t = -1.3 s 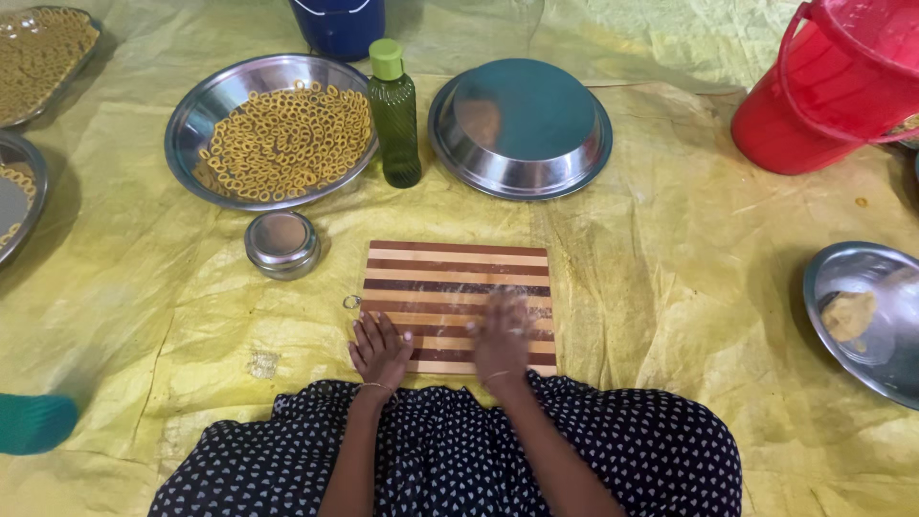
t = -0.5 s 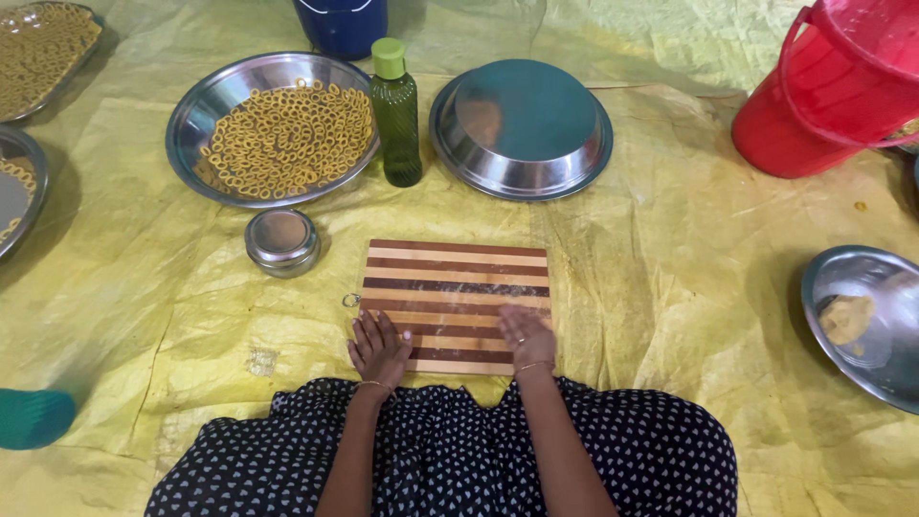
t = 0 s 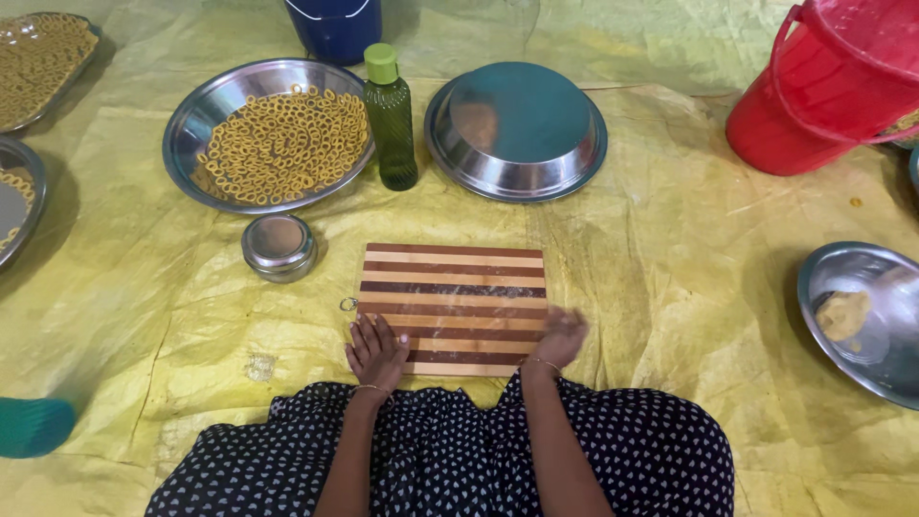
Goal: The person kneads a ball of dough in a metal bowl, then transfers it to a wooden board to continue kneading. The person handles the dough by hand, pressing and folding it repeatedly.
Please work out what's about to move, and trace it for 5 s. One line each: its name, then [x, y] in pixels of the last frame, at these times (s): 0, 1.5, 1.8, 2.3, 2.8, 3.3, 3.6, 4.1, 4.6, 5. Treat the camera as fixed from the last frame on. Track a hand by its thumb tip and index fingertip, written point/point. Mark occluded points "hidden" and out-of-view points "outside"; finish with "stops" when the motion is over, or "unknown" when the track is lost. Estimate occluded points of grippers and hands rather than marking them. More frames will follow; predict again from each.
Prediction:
left hand: [406, 338]/[377, 315] [406, 340]/[376, 316] [404, 340]/[375, 316] [399, 340]/[373, 316] [405, 340]/[377, 316] [408, 341]/[377, 317] [417, 332]/[375, 311] [437, 270]/[402, 251] [412, 309]/[389, 281] [378, 323]/[365, 293]
right hand: [566, 310]/[558, 298] [522, 280]/[525, 260] [537, 280]/[555, 270] [425, 319]/[430, 277] [447, 320]/[450, 288] [519, 286]/[547, 261] [496, 291]/[521, 267] [498, 292]/[524, 268] [466, 306]/[480, 282] [464, 299]/[473, 265]

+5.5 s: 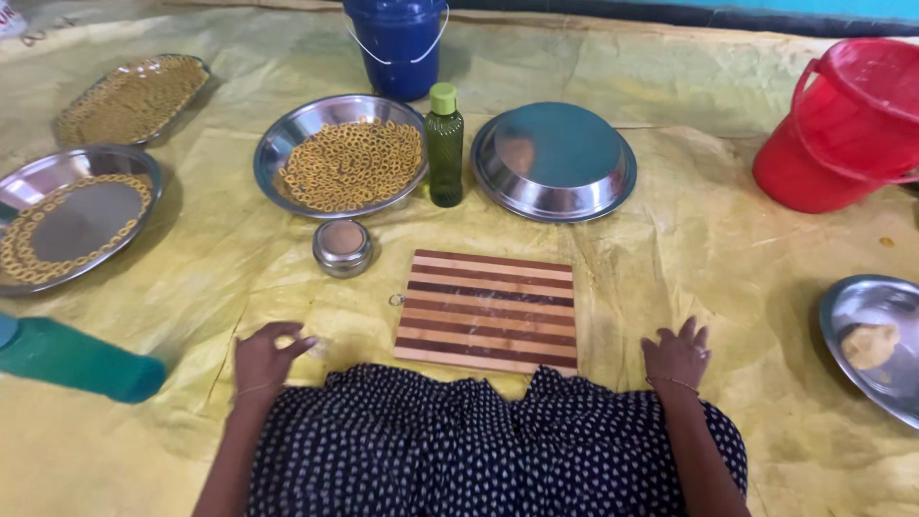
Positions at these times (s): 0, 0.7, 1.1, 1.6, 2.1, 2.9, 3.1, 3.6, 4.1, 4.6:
large empty steel plate: [553, 159] [553, 159] [553, 159] [553, 159] [553, 159] [551, 159] [552, 151] [699, 120] [693, 224] [698, 227]
left hand: [314, 339]/[299, 330] outside outside [213, 494]/[186, 481] [456, 308]/[437, 283] [517, 215]/[516, 212] [521, 184]/[513, 181] [656, 173]/[645, 192] [652, 268]/[665, 268] [548, 189]/[544, 196]
right hand: [643, 340]/[659, 330] [590, 344]/[603, 328] [618, 361]/[628, 348] [656, 326]/[682, 288] [605, 302]/[609, 295] [609, 288]/[609, 280] [605, 284]/[605, 278] [609, 282]/[605, 275] [609, 300]/[605, 300] [605, 286]/[601, 280]

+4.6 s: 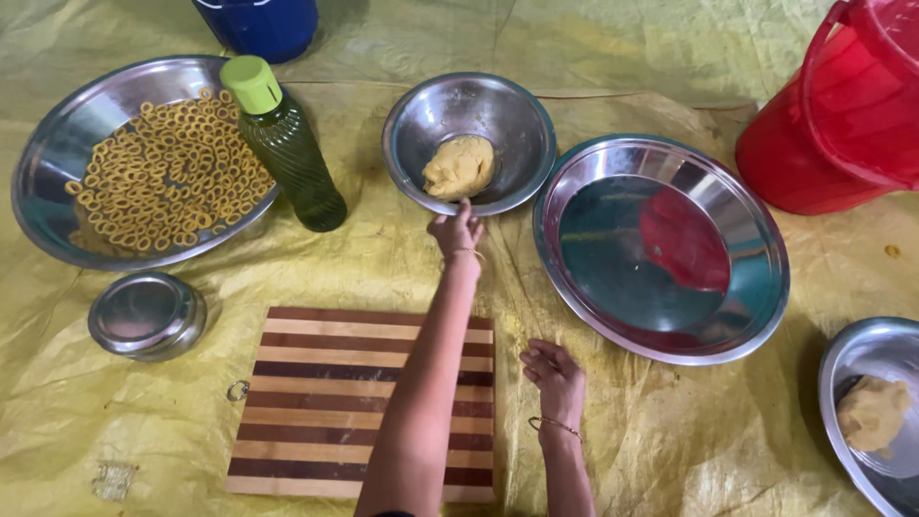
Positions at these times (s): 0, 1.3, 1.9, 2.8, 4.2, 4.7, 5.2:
steel mixing bowl: [468, 144] [372, 432] outside outside [386, 442] [372, 450] [376, 442]
large lump of yellow dough: [458, 167] [333, 444] outside outside [317, 456] [310, 477] [247, 498]
left hand: [468, 198]/[466, 205] [283, 444]/[289, 442] outside outside [279, 460]/[265, 435] [260, 466]/[250, 439] [267, 462]/[253, 435]
right hand: [537, 354]/[532, 342] outside outside unknown

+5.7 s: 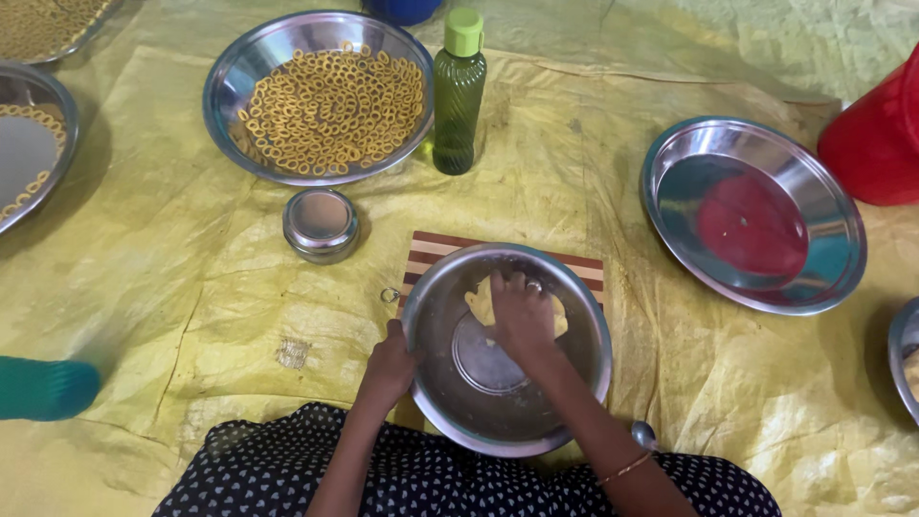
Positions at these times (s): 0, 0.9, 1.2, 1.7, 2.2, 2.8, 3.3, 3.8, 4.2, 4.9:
steel mixing bowl: [505, 349] [502, 350] [508, 355] [508, 349] [513, 347] [513, 365] [521, 365] [522, 360] [522, 362] [529, 357]
large lump of yellow dough: [514, 306] [501, 352] [483, 385] [476, 356] [480, 351] [501, 342] [501, 373] [504, 365] [536, 330] [531, 328]
left hand: [421, 351]/[404, 336] [423, 359]/[408, 335] [430, 356]/[412, 327] [424, 357]/[407, 329] [422, 348]/[410, 331] [422, 356]/[408, 333] [427, 358]/[417, 334] [427, 354]/[418, 334] [429, 352]/[420, 328] [397, 285]/[343, 252]
right hand: [485, 331]/[498, 274] [473, 375]/[469, 329] [498, 379]/[487, 373] [489, 400]/[513, 314] [493, 377]/[511, 339] [515, 373]/[529, 353] [447, 399]/[454, 324] [480, 335]/[496, 309] [566, 320]/[562, 293] [549, 304]/[560, 293]

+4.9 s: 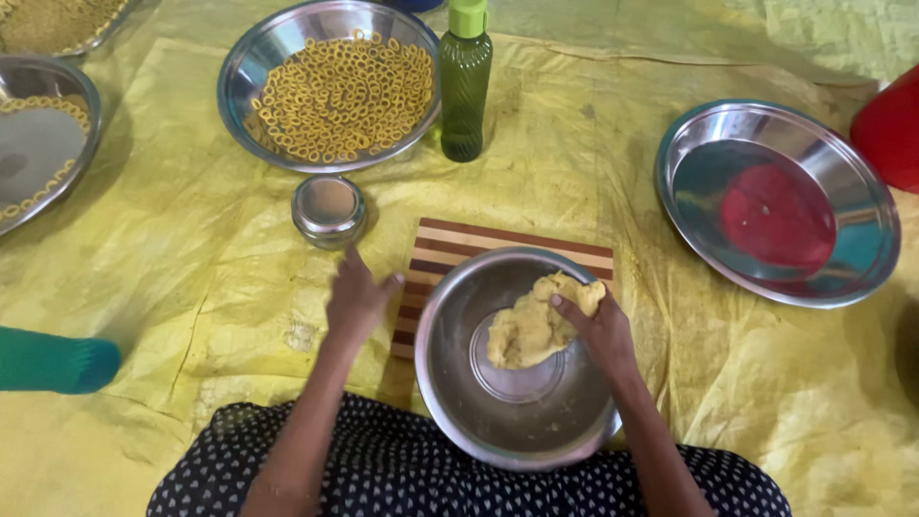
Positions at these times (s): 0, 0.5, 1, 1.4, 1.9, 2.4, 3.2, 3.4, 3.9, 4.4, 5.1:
large lump of yellow dough: [537, 322] [529, 307] [530, 301] [524, 302] [524, 302] [524, 302] [524, 302] [526, 301] [527, 299] [534, 315] [518, 329]
small round steel container: [330, 218] [333, 213] [339, 301] [336, 306] stops
small round steel lid: [327, 204] [329, 204] [335, 279] [273, 284] [262, 276] [292, 292] [344, 300] [343, 301] [332, 308] stops
left hand: [404, 276]/[351, 243] [368, 228]/[321, 171] [366, 298]/[325, 240] [280, 274]/[257, 255] [263, 263]/[242, 254] [320, 287]/[261, 261] [382, 327]/[349, 266] [395, 322]/[345, 261] [420, 309]/[377, 260] [449, 335]/[436, 311] [454, 344]/[443, 309]
right hand: [555, 297]/[569, 286] [541, 295]/[553, 271] [546, 298]/[582, 269] [385, 343]/[409, 292] [313, 344]/[334, 298] [346, 291]/[344, 291] [554, 339]/[544, 337] [542, 348]/[483, 315] [513, 319]/[507, 309] [526, 359]/[506, 332] [514, 285]/[544, 263]

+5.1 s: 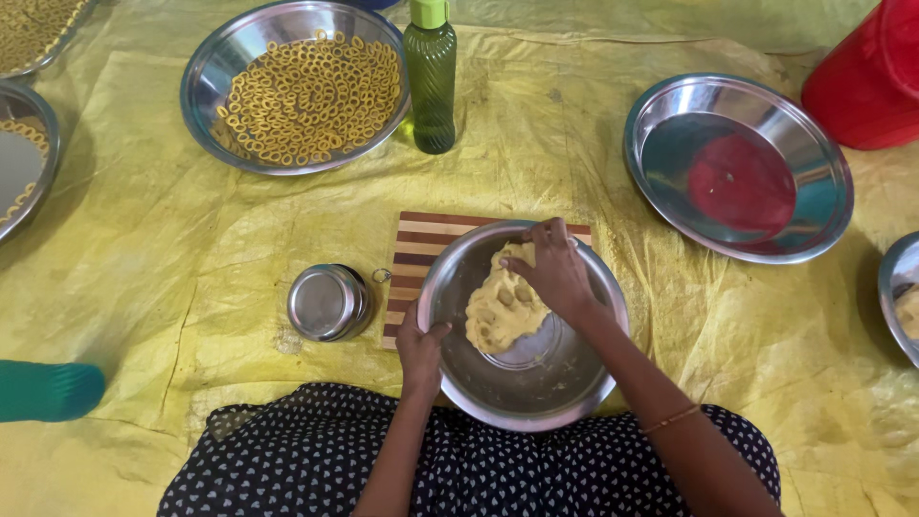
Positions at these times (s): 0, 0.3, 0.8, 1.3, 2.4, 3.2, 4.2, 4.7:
large lump of yellow dough: [508, 302] [508, 313] [495, 320] [495, 310] [504, 302] [502, 290] [497, 291] [494, 289]
right hand: [501, 262]/[528, 237] [499, 262]/[518, 266] [480, 376]/[458, 316] [477, 326]/[462, 297] [503, 321]/[507, 252] [484, 301]/[485, 269] [507, 334]/[535, 260] [526, 303]/[533, 284]

